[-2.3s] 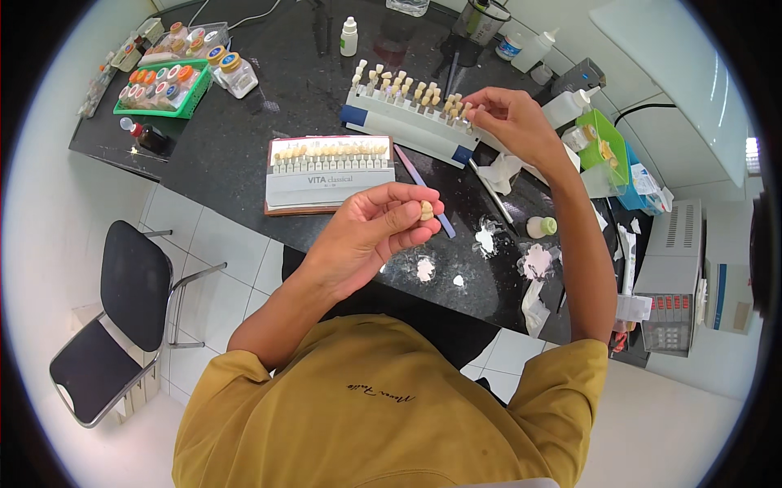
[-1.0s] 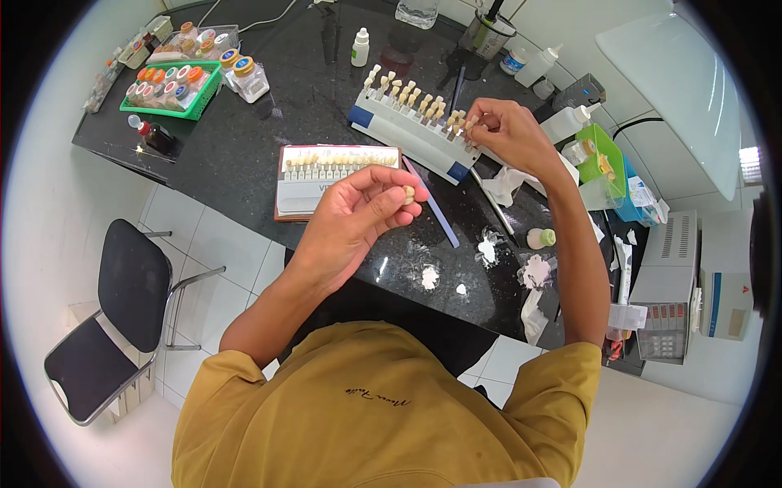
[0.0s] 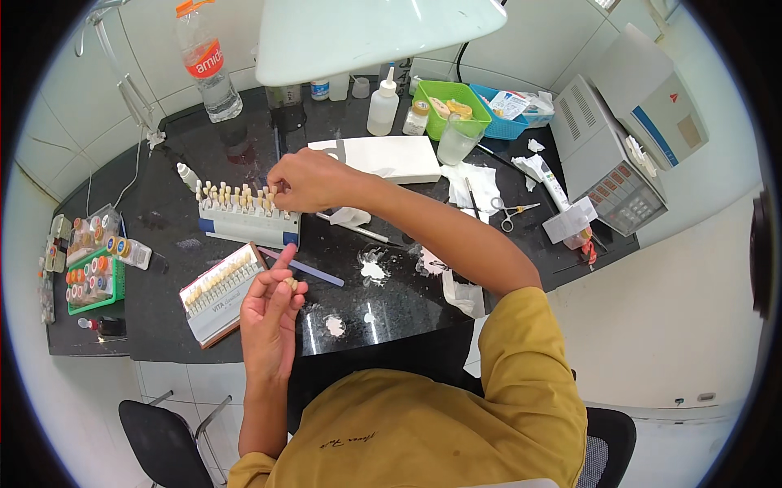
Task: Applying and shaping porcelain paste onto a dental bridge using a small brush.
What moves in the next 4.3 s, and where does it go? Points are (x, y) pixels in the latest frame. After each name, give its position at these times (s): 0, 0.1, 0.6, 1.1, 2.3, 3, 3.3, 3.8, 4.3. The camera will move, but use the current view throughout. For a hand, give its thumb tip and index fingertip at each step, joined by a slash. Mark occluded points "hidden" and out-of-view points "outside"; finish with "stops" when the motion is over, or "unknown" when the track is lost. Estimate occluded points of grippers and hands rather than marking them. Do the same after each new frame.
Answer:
small tooth-colored dental bridge: (291, 283) (298, 280) (312, 256) (296, 269) (306, 297) (310, 300) (311, 302) (313, 302) (320, 307)
shade tab holder with two sample teeth: (274, 199) (268, 199) (276, 191) (270, 178) (328, 276) (325, 284) (327, 286) (333, 285) (329, 298)
left hand: (285, 279)/(286, 270) (292, 275)/(293, 267) (307, 252)/(310, 238) (289, 268)/(294, 256) (292, 293)/(303, 279) (286, 290)/(303, 297) (292, 294)/(303, 300) (302, 302)/(310, 290) (305, 305)/(313, 293)
right hand: (280, 199)/(285, 195) (277, 201)/(282, 196) (277, 185)/(288, 179) (275, 162)/(276, 162) (321, 279)/(323, 270) (318, 283)/(315, 273) (321, 287)/(317, 273) (327, 289)/(326, 279) (330, 303)/(331, 283)

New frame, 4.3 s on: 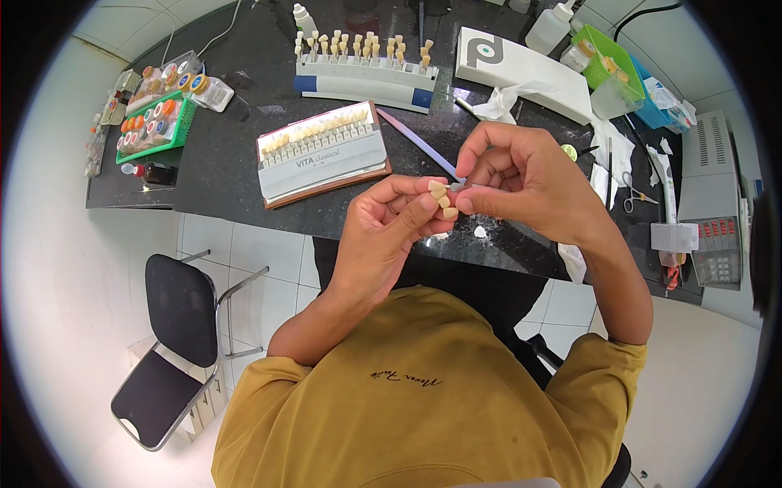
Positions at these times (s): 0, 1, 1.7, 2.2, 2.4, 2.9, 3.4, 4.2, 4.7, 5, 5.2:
small tooth-colored dental bridge: (442, 199) (402, 169) (397, 169) (393, 169) (392, 168) (358, 181) (366, 200) (392, 193) stops
shade tab holder with two sample teeth: (462, 192) (431, 40) (426, 48) (417, 48) (417, 47) (403, 90) (408, 141) stops
purple mixing spatula: (420, 144) (420, 144) (420, 144) (420, 144) (420, 144) (420, 144) (420, 144) (468, 119) (648, 98) (656, 86) (643, 96)
left hand: (427, 190)/(437, 179) (389, 166)/(405, 150) unknown
right hand: (462, 197)/(467, 176) (424, 37)/(434, 32) (416, 52)/(430, 43) (414, 48)/(417, 36) (414, 41)/(421, 34) (393, 62)/(398, 57) (491, 84)/(490, 65) (505, 136)/(490, 109) (660, 92)/(655, 86) (671, 85)/(667, 81) (652, 86)/(648, 83)

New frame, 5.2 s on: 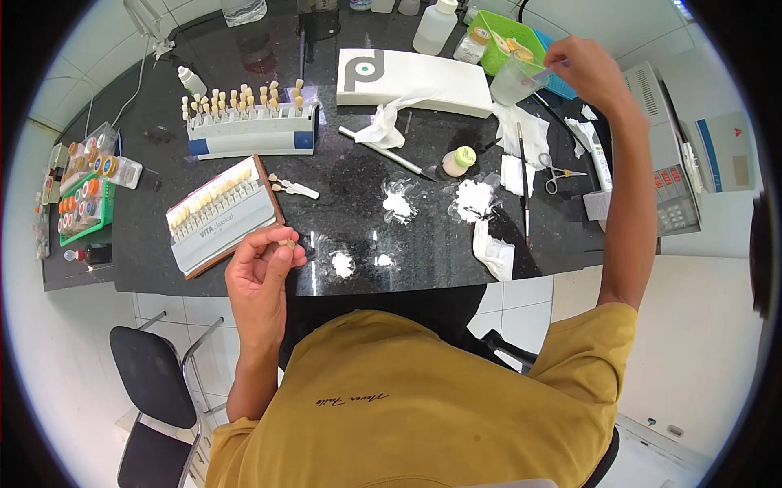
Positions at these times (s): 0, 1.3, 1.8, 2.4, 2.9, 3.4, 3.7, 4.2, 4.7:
small tooth-colored dental bridge: (287, 245) (279, 265) (301, 256) (304, 261) (307, 251) (312, 263) (313, 256) (305, 259) (302, 261)
purple mixing spatula: (549, 71) (384, 247) (597, 77) (534, 70) (520, 163) (390, 264) (410, 245) (564, 70) (554, 103)
left hand: (286, 245)/(285, 227) (282, 272)/(276, 249) (295, 262)/(293, 245) (306, 262)/(304, 244) (303, 257)/(309, 236) (311, 267)/(308, 251) (311, 261)/(309, 244) (303, 259)/(304, 248) (301, 264)/(296, 247)
right hand: (558, 58)/(555, 55) (421, 235)/(408, 227) (611, 86)/(601, 70) (541, 66)/(536, 66) (554, 173)/(548, 152) (420, 266)/(405, 256) (441, 252)/(425, 244) (569, 67)/(565, 60) (601, 125)/(589, 100)

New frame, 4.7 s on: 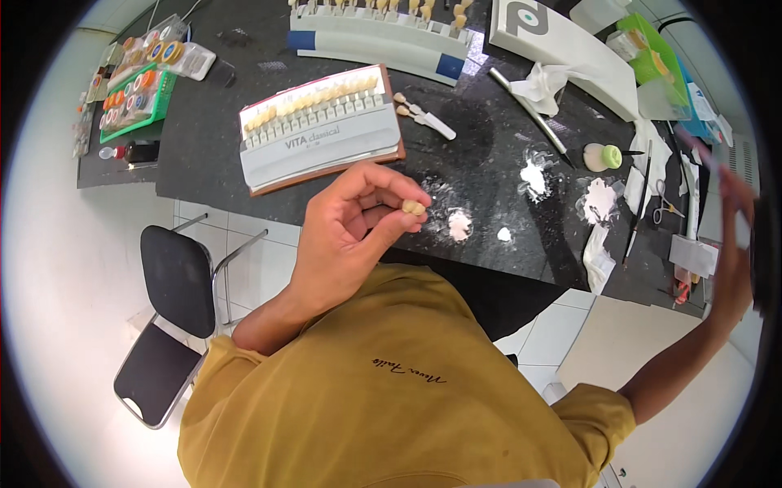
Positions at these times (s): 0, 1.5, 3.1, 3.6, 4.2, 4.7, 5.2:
small tooth-colored dental bridge: (414, 209) (414, 234) hidden hidden hidden (413, 233) (407, 234)
purple mixing spatula: (706, 155) (514, 245) stops
left hand: (411, 211)/(413, 190) (416, 239)/(409, 220) unknown
right hand: (730, 197)/(729, 169) (533, 258)/(519, 235) (533, 258)/(521, 237) (531, 262)/(520, 242) (534, 263)/(522, 243) (544, 258)/(531, 237) (535, 262)/(524, 241)

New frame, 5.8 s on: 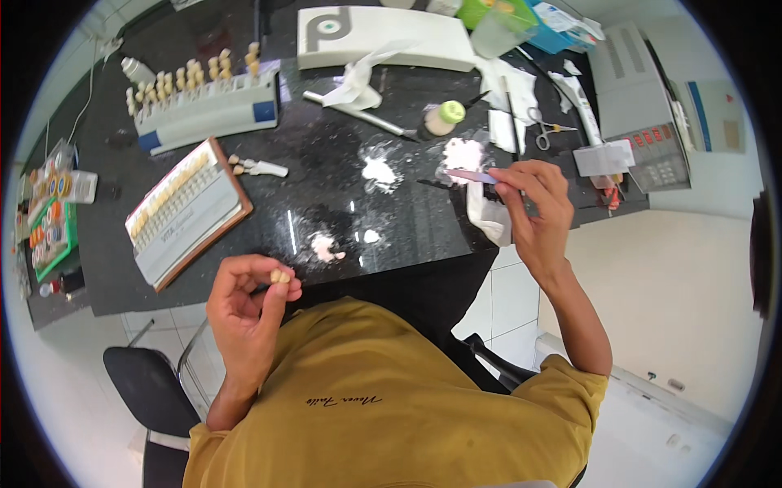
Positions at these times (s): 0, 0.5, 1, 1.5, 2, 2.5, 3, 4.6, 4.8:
small tooth-colored dental bridge: (280, 277) (276, 264) (272, 261) (271, 256) (276, 254) (277, 252) (288, 236) (309, 241) (311, 241)
small black-handled brush: (474, 100) (474, 100) (507, 91) (518, 22) (512, 23) (550, 105) (662, 89) hidden (602, 232)
left hand: (286, 278)/(276, 265) (278, 265)/(269, 252) (274, 259)/(266, 247) (271, 251)/(262, 241) (275, 255)/(268, 241) (279, 250)/(270, 237) (286, 241)/(279, 221) (308, 249)/(304, 224) (309, 250)/(309, 225)
right hand: (502, 183)/(498, 170) (518, 126)/(519, 110) (499, 79)/(494, 69) (513, 17)/(514, 12) (517, 22)/(518, 18) (550, 105)/(552, 100) (644, 95)/(642, 83) (721, 159)/(716, 163) (604, 221)/(614, 211)

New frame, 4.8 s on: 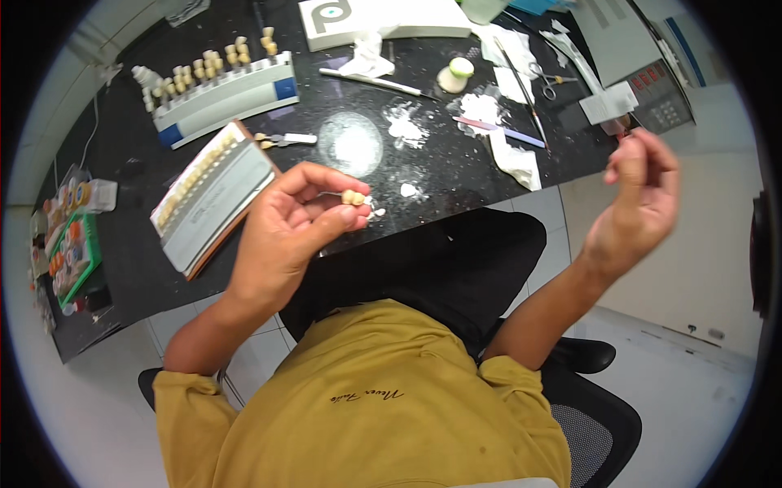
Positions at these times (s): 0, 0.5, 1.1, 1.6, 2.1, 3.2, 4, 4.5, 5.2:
small tooth-colored dental bridge: (353, 198) (360, 181) (368, 187) (353, 174) (360, 191) (368, 202) stops
small black-handled brush: (628, 132) (550, 186) (478, 177) (435, 211) (426, 223) (424, 208) (397, 204) stops
left hand: (352, 206)/(349, 183) (363, 176)/(368, 163) (363, 181)/(370, 172) (346, 172)/(356, 157) (350, 205)/(359, 176) (355, 213)/(364, 188) (357, 216)/(364, 189) unknown
right hand: (627, 140)/(633, 130) (552, 186)/(552, 180) (471, 181)/(476, 163) (438, 211)/(436, 198) (428, 225)/(427, 210) (428, 215)/(432, 196) (408, 207)/(409, 192) stops

